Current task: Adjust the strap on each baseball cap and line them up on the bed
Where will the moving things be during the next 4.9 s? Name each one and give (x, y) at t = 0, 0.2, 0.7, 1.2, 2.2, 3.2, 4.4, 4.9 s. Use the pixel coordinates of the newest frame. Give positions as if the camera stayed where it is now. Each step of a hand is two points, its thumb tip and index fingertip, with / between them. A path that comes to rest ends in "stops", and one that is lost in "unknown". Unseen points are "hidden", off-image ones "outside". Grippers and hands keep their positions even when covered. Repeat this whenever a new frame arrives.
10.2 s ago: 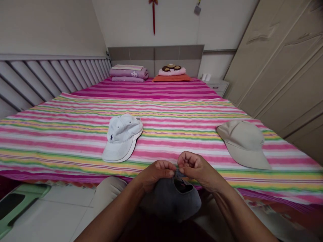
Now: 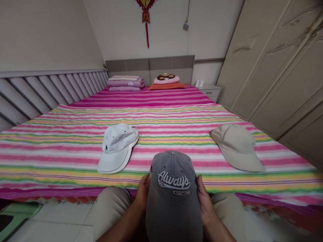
dark gray "Always" baseball cap: (174, 192) (176, 191) (186, 182) (203, 148) (201, 147) (206, 141) (201, 146) (201, 146)
left hand: (150, 173)/(159, 173) (153, 165)/(162, 166) (164, 157)/(169, 155) (185, 133)/(188, 132) (184, 138)/(185, 139) (189, 132)/(184, 127) (124, 171)/(124, 170) (105, 173)/(105, 172)
right hand: (194, 174)/(176, 179) (194, 171)/(176, 175) (198, 166)/(191, 162) (213, 137)/(209, 134) (215, 156)/(215, 152) (213, 158)/(215, 165) (176, 181)/(179, 192) (169, 184)/(174, 194)

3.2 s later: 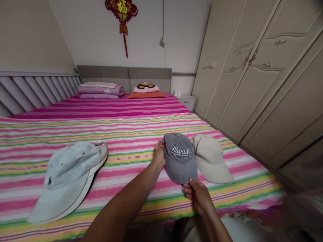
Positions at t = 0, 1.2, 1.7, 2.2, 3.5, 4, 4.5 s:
dark gray "Always" baseball cap: (180, 157) (171, 165) stops
pale blue baseball cap with small dark logo: (67, 177) (67, 177) (65, 177) (57, 159) (126, 214) (125, 229) outside
left hand: (165, 146)/(160, 140) (74, 215)/(77, 212) (40, 225)/(40, 223) (38, 193)/(34, 188) (94, 219)/(108, 206) (87, 231)/(99, 220) (89, 214)/(97, 210)
right hand: (187, 176)/(190, 182) (147, 214)/(152, 227) (139, 220)/(145, 232) (139, 224)/(146, 236) (149, 190)/(141, 189) (158, 200)/(149, 202) (159, 231)/(153, 217)

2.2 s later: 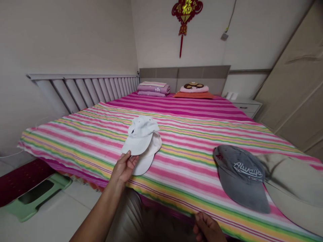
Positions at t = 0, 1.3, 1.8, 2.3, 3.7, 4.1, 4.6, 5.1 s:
pale blue baseball cap with small dark logo: (140, 134) (187, 197) (191, 208) (192, 221) outside outside (176, 237) (176, 239)
left hand: (132, 152)/(131, 148) (167, 187)/(173, 182) (165, 192)/(169, 189) (169, 181)/(172, 181) (195, 195)/(197, 175) (198, 194)/(198, 173) (192, 190)/(196, 181) (186, 193)/(195, 183)
right hand: (193, 212)/(197, 226) (210, 188)/(198, 182) (228, 202)/(213, 198) (236, 231)/(223, 215) (260, 212)/(246, 209) (259, 202)/(251, 201) (214, 213)/(208, 218) (224, 211)/(219, 218)

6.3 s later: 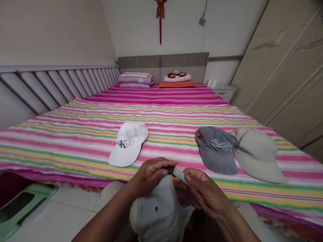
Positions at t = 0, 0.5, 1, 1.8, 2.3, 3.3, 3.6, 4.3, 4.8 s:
pale blue baseball cap with small dark logo: (157, 212) (157, 213) (158, 214) (160, 216) (159, 215) (159, 215) (159, 217) (163, 215) (163, 220)
left hand: (168, 171)/(178, 165) (167, 172)/(178, 164) (168, 174)/(180, 162) (171, 176)/(173, 160) (171, 175)/(172, 157) (169, 175)/(168, 161) (171, 178)/(170, 158) (168, 164)/(169, 169) (167, 175)/(166, 175)
right hand: (185, 173)/(186, 184) (183, 172)/(185, 183) (178, 171)/(182, 183) (178, 172)/(183, 182) (177, 169)/(180, 180) (179, 172)/(178, 181) (177, 176)/(179, 184) (175, 167)/(180, 173) (176, 171)/(181, 176)

